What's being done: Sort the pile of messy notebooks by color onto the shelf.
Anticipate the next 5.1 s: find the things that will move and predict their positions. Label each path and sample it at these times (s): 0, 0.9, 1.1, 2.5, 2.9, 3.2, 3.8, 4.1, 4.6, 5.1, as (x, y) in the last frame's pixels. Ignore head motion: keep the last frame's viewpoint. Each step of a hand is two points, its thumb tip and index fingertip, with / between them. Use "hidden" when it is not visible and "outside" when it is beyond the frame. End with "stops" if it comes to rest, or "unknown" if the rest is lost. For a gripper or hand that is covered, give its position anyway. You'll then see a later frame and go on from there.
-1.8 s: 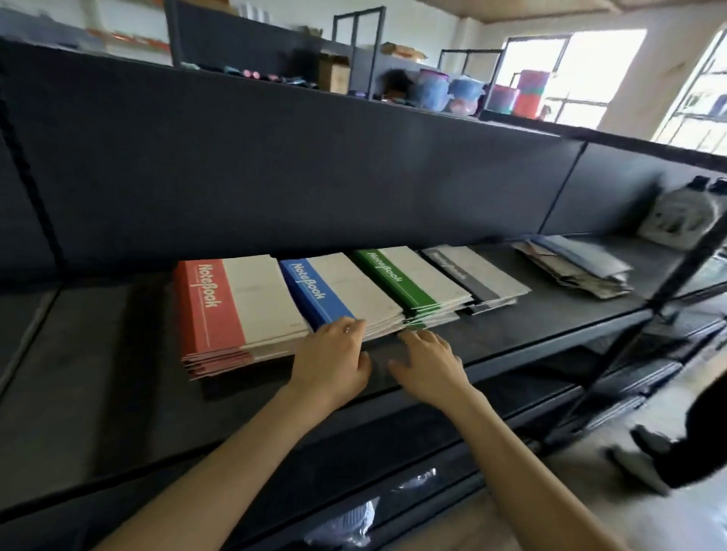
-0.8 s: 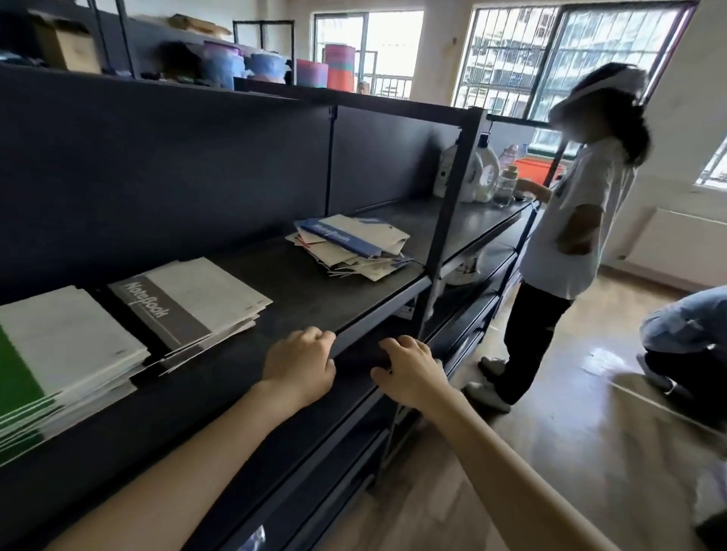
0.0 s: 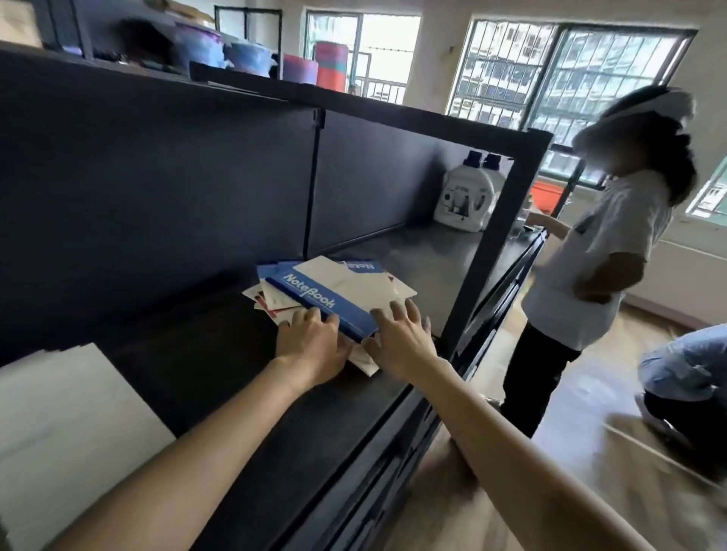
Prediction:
blue and white notebook: (341, 293) (329, 305) (313, 335) hidden hidden hidden hidden hidden hidden hidden
blue and white notebook: (369, 274) (369, 274) (369, 274) (369, 274) (369, 274) (369, 274) (369, 274) (369, 274) (334, 285) (333, 289)
left hand: (352, 335)/(334, 313) (329, 344)/(313, 319) (305, 369)/(285, 339) unknown
right hand: (364, 338)/(372, 308) (331, 375)/(329, 353) (350, 394)/(339, 359) unknown

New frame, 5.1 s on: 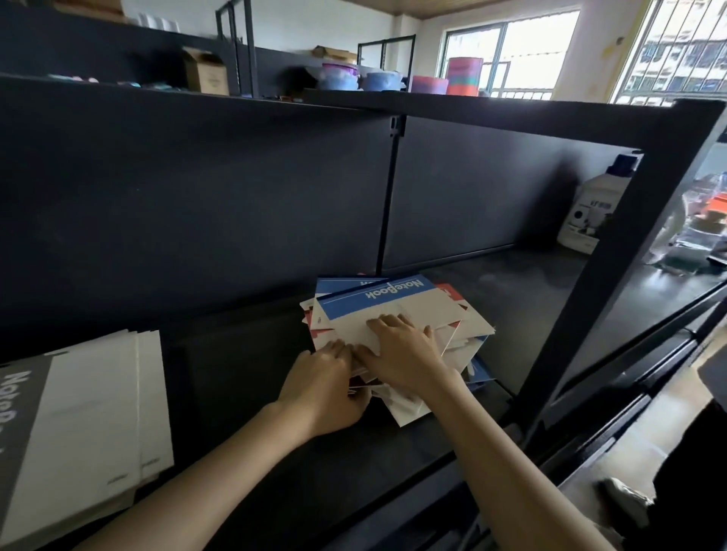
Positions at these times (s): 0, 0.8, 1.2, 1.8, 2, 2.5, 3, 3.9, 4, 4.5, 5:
blue and white notebook: (389, 311) (372, 321) (368, 338) (45, 360) outside outside outside outside stops
blue and white notebook: (346, 284) (346, 284) (346, 284) (346, 284) (346, 284) (346, 284) (346, 284) (346, 284) (346, 284) (346, 284) (385, 310)
left hand: (372, 377)/(362, 349) (325, 379)/(326, 312) (339, 381)/(374, 345) (3, 453)/(21, 373) outside outside outside outside outside (245, 392)/(253, 363) (311, 346)/(309, 325)
right hand: (354, 341)/(366, 320) (386, 366)/(380, 355) (394, 407)/(365, 377) (25, 449)/(12, 421) outside outside outside outside outside (261, 395)/(265, 364) (323, 327)/(330, 305)

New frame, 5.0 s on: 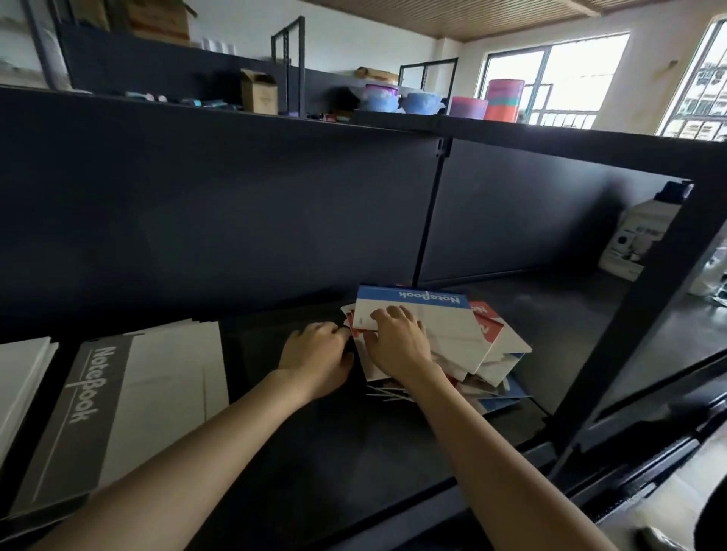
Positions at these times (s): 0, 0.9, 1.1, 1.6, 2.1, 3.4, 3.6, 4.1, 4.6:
blue and white notebook: (420, 322) (413, 312) (401, 319) (384, 350) (390, 364) outside outside outside outside
left hand: (354, 348)/(351, 329) (337, 339)/(336, 324) (329, 315)/(307, 301) (339, 369)/(324, 340) (378, 424)/(353, 352) outside outside outside outside
right hand: (365, 332)/(371, 312) (376, 318)/(378, 310) (386, 341)/(382, 331) (437, 421)/(403, 395) (407, 428)/(392, 393) outside outside outside outside

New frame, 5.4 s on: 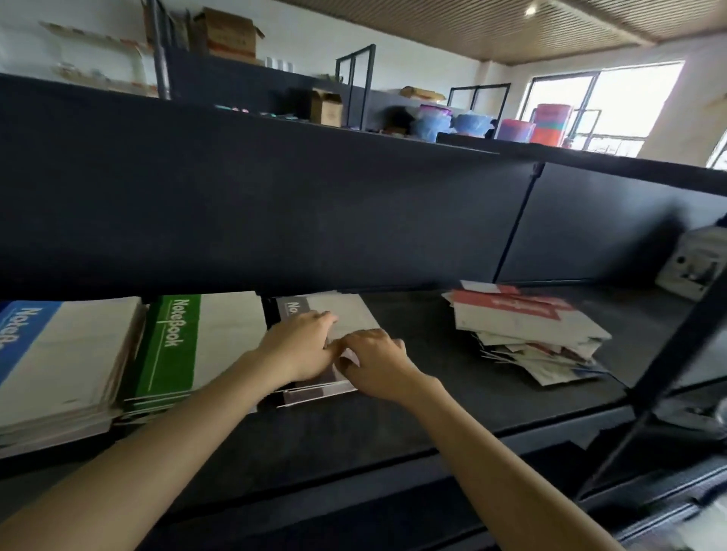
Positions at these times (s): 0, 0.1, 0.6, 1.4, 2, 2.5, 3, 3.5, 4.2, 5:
red and white notebook: (513, 317) (513, 317) (513, 317) (504, 322) (493, 337) (448, 378) (439, 399) (316, 386) (67, 357) outside
left hand: (346, 334)/(339, 306) (377, 336)/(371, 313) (456, 341)/(446, 318) (498, 346)/(507, 340) (526, 392)/(531, 381) (458, 402)/(441, 362) (422, 429)/(401, 369) (237, 446)/(255, 380) outside outside
right hand: (340, 353)/(338, 349) (369, 354)/(367, 345) (458, 354)/(447, 333) (525, 359)/(511, 324) (536, 372)/(526, 347) (525, 412)/(516, 370) (480, 438)/(489, 412) (290, 487)/(292, 423) outside outside

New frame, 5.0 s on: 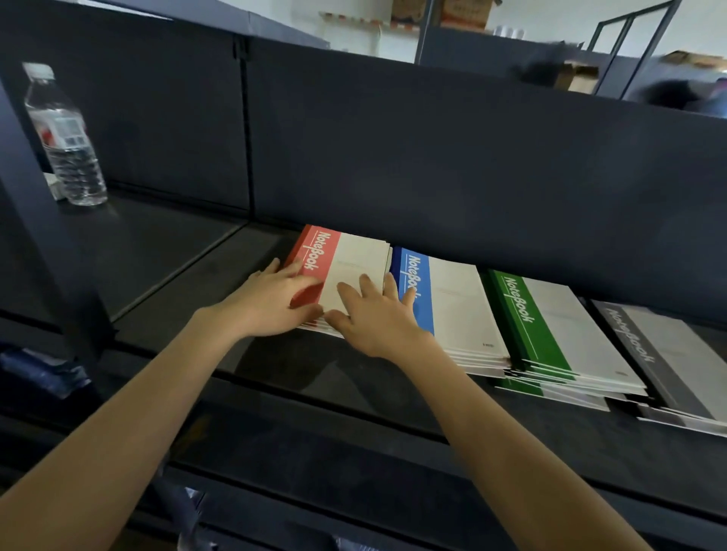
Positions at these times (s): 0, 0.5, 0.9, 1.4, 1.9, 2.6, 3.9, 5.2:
red and white notebook: (338, 273) (324, 253) stops
red and white notebook: outside outside outside outside outside outside outside (553, 413)
left hand: (322, 308)/(326, 276) (448, 308)/(452, 274) (689, 370)/(691, 333) outside outside outside outside (512, 486)/(522, 438)
right hand: (326, 307)/(339, 283) (453, 313)/(460, 288) (686, 377)/(683, 348) outside outside outside outside outside/(573, 521)

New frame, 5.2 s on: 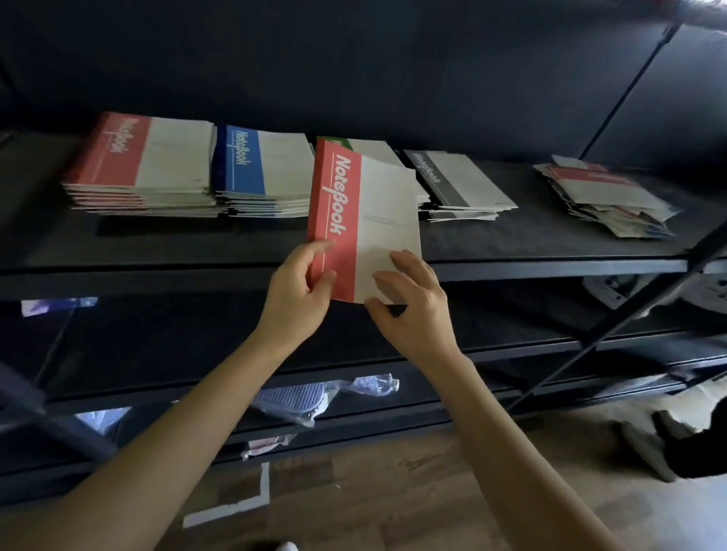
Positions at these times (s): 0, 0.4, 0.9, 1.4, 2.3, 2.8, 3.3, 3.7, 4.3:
red and white notebook: (366, 225) (271, 256) (151, 152) (146, 147) (148, 151) (148, 151) hidden hidden hidden
left hand: (330, 268)/(334, 237) (243, 323)/(242, 285) (129, 212)/(126, 182) (124, 175)/(115, 148) (166, 168)/(155, 148) (352, 204)/(347, 185) (499, 258)/(491, 232) (554, 264)/(545, 242) (589, 216)/(583, 197)
right hand: (370, 300)/(375, 280) (297, 332)/(292, 306) (178, 223)/(184, 218) (150, 179)/(157, 168) (188, 176)/(197, 154) (369, 229)/(382, 215) (515, 271)/(518, 257) (552, 281)/(561, 279) (588, 231)/(596, 216)

